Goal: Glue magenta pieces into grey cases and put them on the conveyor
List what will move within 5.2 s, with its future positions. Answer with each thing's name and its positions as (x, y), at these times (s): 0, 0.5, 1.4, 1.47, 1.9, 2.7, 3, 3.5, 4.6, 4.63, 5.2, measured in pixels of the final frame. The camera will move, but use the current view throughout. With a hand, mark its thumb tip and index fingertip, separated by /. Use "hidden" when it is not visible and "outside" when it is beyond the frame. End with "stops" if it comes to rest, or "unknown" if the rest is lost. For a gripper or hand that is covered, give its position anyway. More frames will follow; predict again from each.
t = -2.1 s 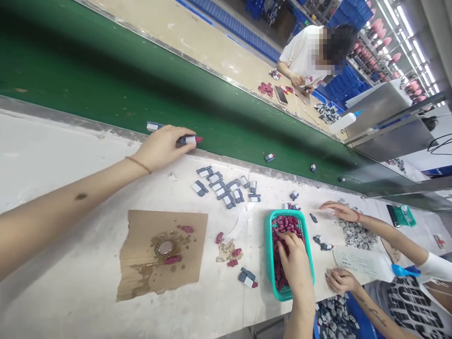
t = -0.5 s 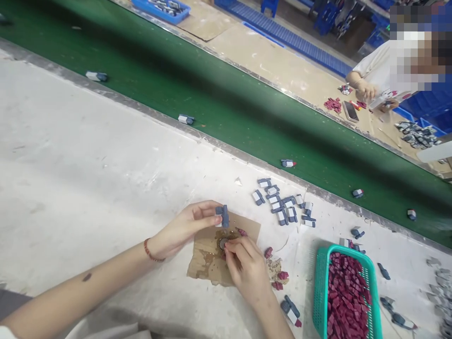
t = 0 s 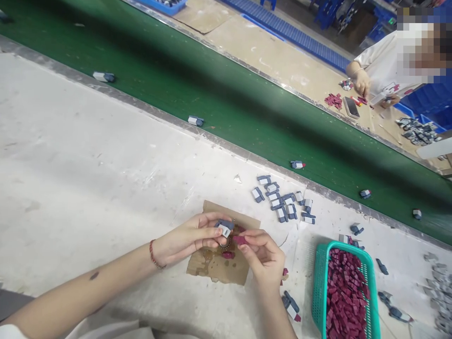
grey case with white label: (225, 228) (223, 239) (246, 248) (254, 235) (273, 148) (378, 196) stops
grey case with white label: (196, 121) (196, 121) (196, 121) (196, 121) (196, 121) (239, 194) (220, 209) (210, 217) (219, 238) (219, 238) (235, 244)
magenta piece: (239, 240) (230, 243) (275, 260) (282, 247) (283, 151) (300, 153) (300, 153) (300, 153) (300, 153) (300, 153) hidden
magenta piece: hidden hidden hidden hidden hidden (303, 257) (261, 243) (225, 242) (231, 242) (231, 242) (244, 247)
left hand: (227, 232)/(229, 222) (227, 233)/(230, 239) (253, 251)/(253, 247) (258, 239)/(257, 234) (271, 155)/(273, 143) (247, 183)/(246, 187) (227, 213)/(228, 204) (220, 218)/(220, 207) (222, 237)/(232, 236) (223, 237)/(233, 236) (229, 246)/(238, 236)
right hand: (241, 244)/(244, 244) (237, 245)/(233, 248) (264, 255)/(257, 255) (287, 264)/(278, 260) (337, 294)/(326, 284) (302, 252)/(292, 241) (261, 237)/(253, 231) (228, 239)/(224, 243) (240, 240)/(235, 241) (239, 240)/(235, 241) (239, 243)/(233, 244)

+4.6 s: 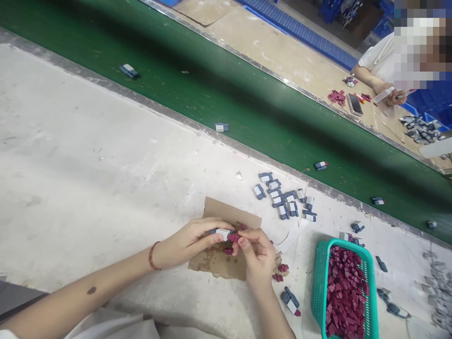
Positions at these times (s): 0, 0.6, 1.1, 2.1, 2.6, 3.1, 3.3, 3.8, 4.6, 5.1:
grey case with white label: (222, 234) (237, 240) (280, 149) (315, 157) stops
grey case with white label: (222, 127) (222, 127) (233, 145) (256, 179) (233, 210) (219, 211) (219, 215) (222, 218) (225, 230) (227, 237)
magenta piece: (234, 238) (247, 244) (289, 151) (315, 151) stops
magenta piece: hidden hidden hidden hidden (312, 265) (240, 242) (231, 241) (234, 239) (241, 235) (249, 244)
left hand: (225, 233)/(234, 233) (231, 242)/(239, 233) (279, 153)/(277, 145) (264, 174)/(259, 171) (238, 209)/(236, 202) (225, 211)/(222, 209) (225, 216)/(222, 212) (225, 225)/(233, 209) (230, 238)/(223, 229) (235, 245)/(227, 237)
right hand: (241, 236)/(237, 237) (241, 239)/(235, 240) (339, 273)/(330, 264) (341, 274)/(337, 268) (313, 260)/(306, 255) (238, 235)/(233, 237) (235, 238)/(227, 242) (228, 236)/(224, 250) (247, 230)/(243, 235) (238, 237)/(234, 241)

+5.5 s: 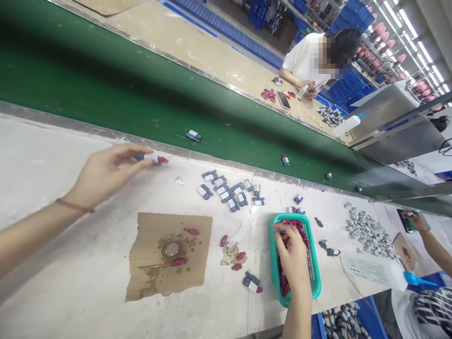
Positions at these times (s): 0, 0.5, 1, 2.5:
grey case with white label: (150, 158) (171, 144) (186, 133) (186, 133)
grey case with white label: (194, 137) (194, 137) (218, 144) (133, 226)
magenta piece: (162, 160) (177, 146) (191, 133) (191, 133)
magenta piece: hidden hidden (286, 237) (181, 231)
left hand: (160, 158)/(154, 155) (199, 144)/(200, 135) (219, 148)/(223, 146) (152, 233)/(149, 228)
right hand: (276, 231)/(270, 228) (280, 236)/(276, 236) (289, 236)/(286, 227) (182, 223)/(187, 236)

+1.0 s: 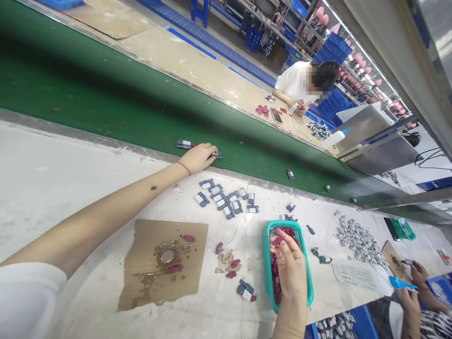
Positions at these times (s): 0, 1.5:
grey case with white label: (215, 154) (137, 229)
magenta piece: (278, 241) (178, 236)
left hand: (216, 158)/(219, 156) (152, 237)/(147, 233)
right hand: (280, 239)/(277, 232) (180, 228)/(183, 241)

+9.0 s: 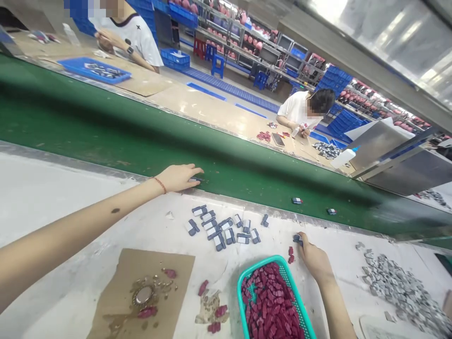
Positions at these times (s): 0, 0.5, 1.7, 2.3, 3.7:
bunch of grey cases: hidden (179, 203) (12, 178) hidden outside
small grey case: (298, 239) (258, 231) hidden hidden hidden
left hand: (199, 178)/(202, 176) (187, 210)/(186, 205) (49, 136)/(54, 145) unknown
right hand: (300, 245)/(296, 236) (260, 232)/(258, 228) (143, 294)/(131, 255) (286, 257)/(284, 253) outside/(179, 338)

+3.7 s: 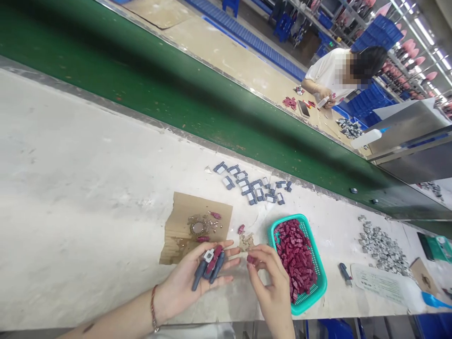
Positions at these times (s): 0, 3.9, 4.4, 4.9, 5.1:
bunch of grey cases: (209, 265) hidden (44, 322) (124, 308) (158, 280)

